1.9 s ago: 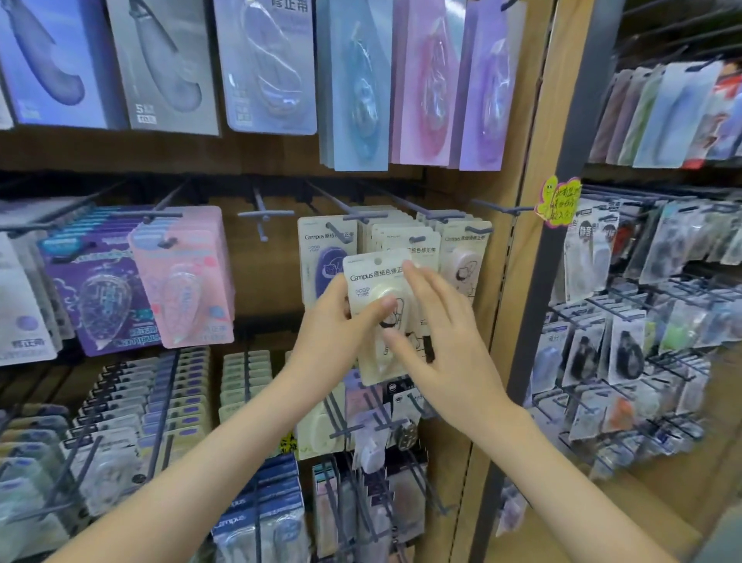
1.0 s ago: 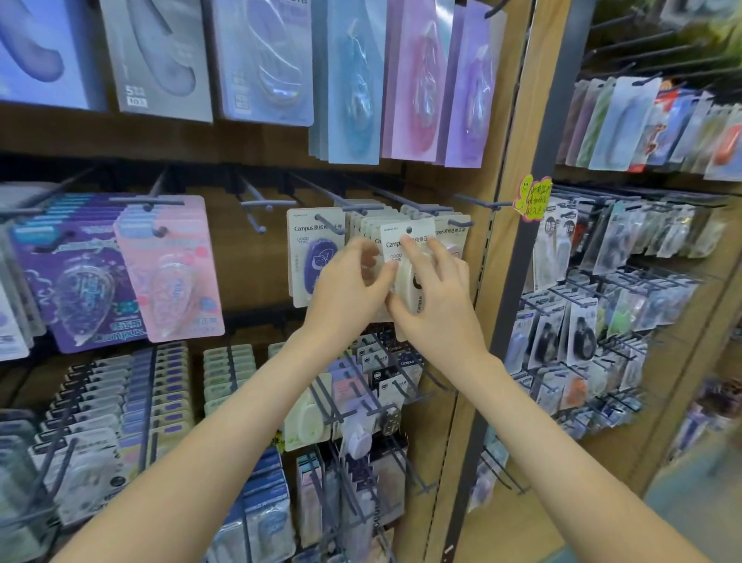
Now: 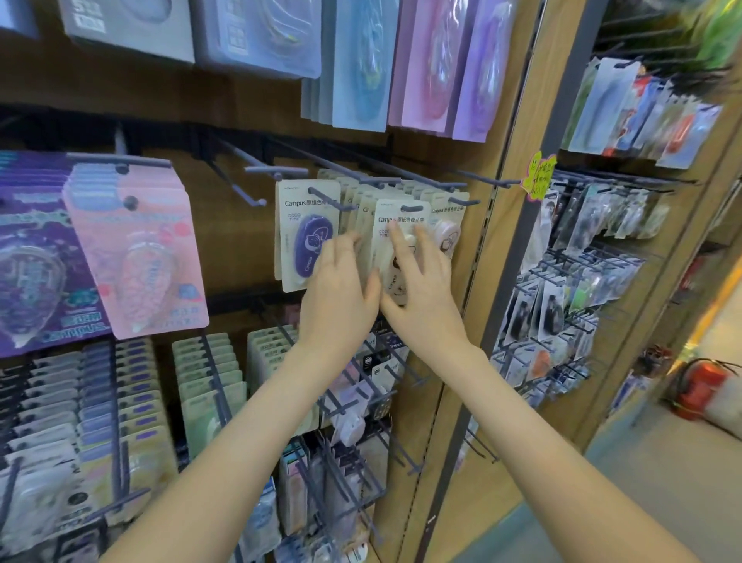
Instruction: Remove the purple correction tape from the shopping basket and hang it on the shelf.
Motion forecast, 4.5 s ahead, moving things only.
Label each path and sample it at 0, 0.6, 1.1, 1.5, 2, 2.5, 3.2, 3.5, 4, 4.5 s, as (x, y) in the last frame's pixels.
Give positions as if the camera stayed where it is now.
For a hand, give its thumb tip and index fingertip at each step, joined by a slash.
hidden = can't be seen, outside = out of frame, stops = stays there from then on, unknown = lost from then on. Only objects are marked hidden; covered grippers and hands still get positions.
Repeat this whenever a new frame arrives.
purple correction tape pack: hidden outside outside outside outside outside outside outside (662, 388) (594, 169)
purple correction tape pack: hidden outside outside outside outside outside outside (594, 533) (676, 361) (594, 173)
left hand: (373, 266)/(356, 227) outside outside outside outside outside outside outside (686, 433)/(669, 411) (627, 210)/(593, 176)
right hand: (376, 279)/(392, 218) outside/(509, 523) outside outside outside outside outside outside/(601, 543) (688, 380)/(704, 325) (616, 172)/(618, 101)

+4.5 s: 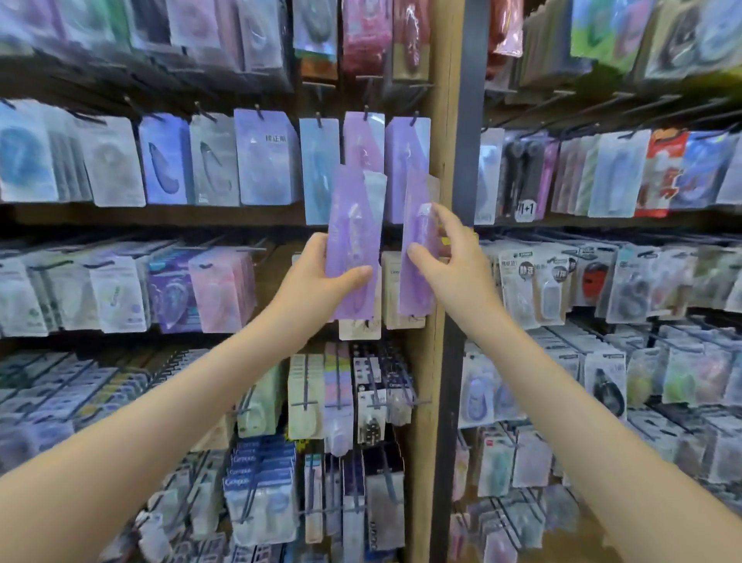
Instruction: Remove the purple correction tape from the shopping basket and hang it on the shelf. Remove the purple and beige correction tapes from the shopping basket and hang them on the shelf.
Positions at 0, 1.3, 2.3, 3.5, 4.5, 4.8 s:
purple correction tape pack: (355, 244) (352, 165) (423, 167) hidden hidden hidden
purple correction tape pack: (419, 244) (414, 172) (394, 174) hidden hidden hidden
left hand: (375, 265)/(356, 248) (364, 179)/(353, 166) (381, 180)/(375, 144) outside/(561, 542) outside outside
right hand: (410, 243)/(426, 200) (409, 165)/(416, 136) (414, 154)/(423, 122) outside/(575, 537) outside outside

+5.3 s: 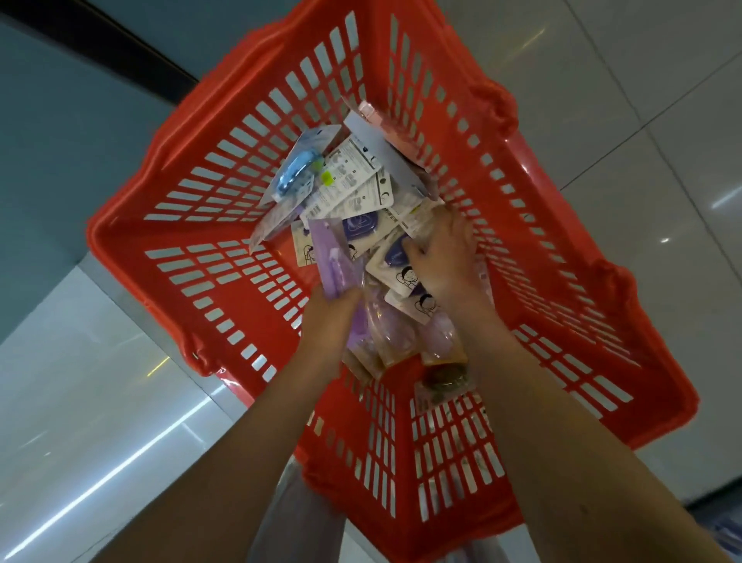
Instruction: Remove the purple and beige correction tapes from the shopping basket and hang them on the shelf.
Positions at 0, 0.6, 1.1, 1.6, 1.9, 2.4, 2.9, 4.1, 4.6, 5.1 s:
purple correction tape pack: (339, 276) (329, 288) (336, 350) hidden hidden hidden hidden hidden hidden hidden
beige Campus pack with pink correction tape: (422, 221) (417, 249) (433, 333) hidden hidden hidden hidden hidden hidden hidden
left hand: (360, 289)/(358, 287) (354, 301)/(355, 303) (380, 363)/(380, 348) unknown
right hand: (406, 236)/(438, 204) (397, 267)/(439, 226) (429, 423)/(434, 342) unknown

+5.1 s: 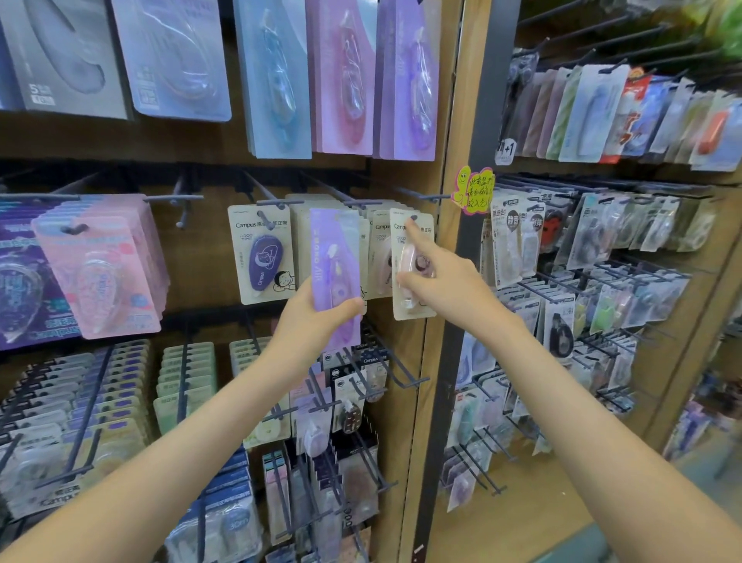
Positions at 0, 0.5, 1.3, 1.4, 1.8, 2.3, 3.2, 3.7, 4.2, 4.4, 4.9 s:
purple correction tape pack: (336, 279) (363, 281) (453, 94) (451, 60) (435, 39) (433, 49) (433, 55) (429, 47) (414, 69) (416, 61) hidden
left hand: (364, 297)/(349, 276) (393, 299)/(381, 275) (389, 131)/(388, 101) (362, 100)/(357, 59) (364, 102)/(363, 18) (373, 94)/(371, 10) (376, 103)/(371, 16) (375, 103)/(373, 20) (367, 102)/(366, 27) (370, 107)/(368, 39) (550, 438)/(545, 397)
right hand: (402, 269)/(407, 213) (403, 241)/(409, 210) (444, 86)/(457, 13) (445, 57)/outside (428, 26)/outside (432, 22)/outside (425, 29)/outside (422, 16)/outside (397, 46)/outside (395, 79)/(417, 10) (557, 419)/(548, 393)

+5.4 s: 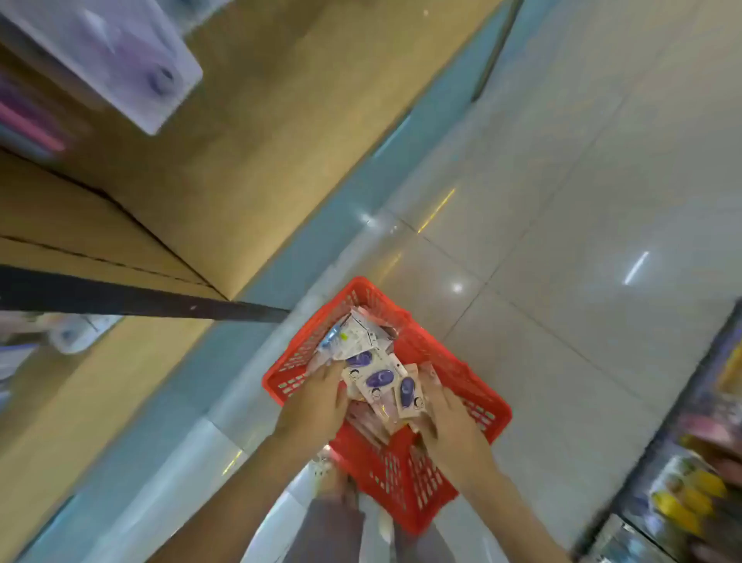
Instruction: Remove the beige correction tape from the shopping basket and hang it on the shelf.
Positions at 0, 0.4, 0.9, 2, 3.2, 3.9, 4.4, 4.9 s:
beige Campus pack with blue correction tape: (407, 391) (407, 391) (430, 401) hidden hidden hidden hidden hidden
beige Campus pack with blue correction tape: (380, 378) (380, 378) (388, 395) hidden hidden hidden hidden hidden
left hand: (346, 384)/(350, 363) (372, 394)/(383, 375) (379, 403)/(372, 371) unknown
right hand: (421, 409)/(420, 367) (394, 388)/(419, 367) (417, 404)/(445, 383) unknown

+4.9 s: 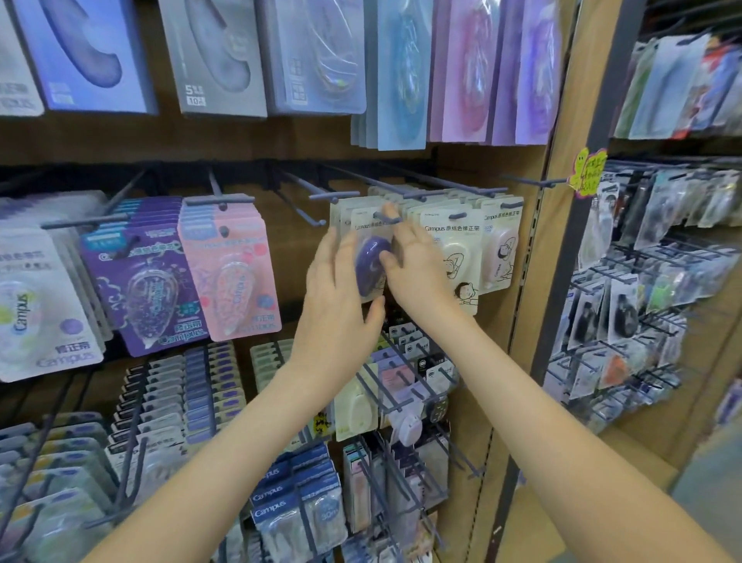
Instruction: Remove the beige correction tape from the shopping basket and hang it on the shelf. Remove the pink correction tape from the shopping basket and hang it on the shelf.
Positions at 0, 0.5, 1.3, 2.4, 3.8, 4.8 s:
pink and yellow correction tape pack: hidden hidden outside outside outside (254, 375)
pink and yellow correction tape pack: hidden hidden outside outside outside (344, 332)
left hand: (375, 298)/(349, 233) (510, 459)/(494, 406) outside outside outside/(529, 549) (261, 385)/(243, 340)
right hand: (383, 248)/(385, 200) (509, 423)/(494, 383) outside outside outside/(554, 513) (350, 329)/(353, 297)

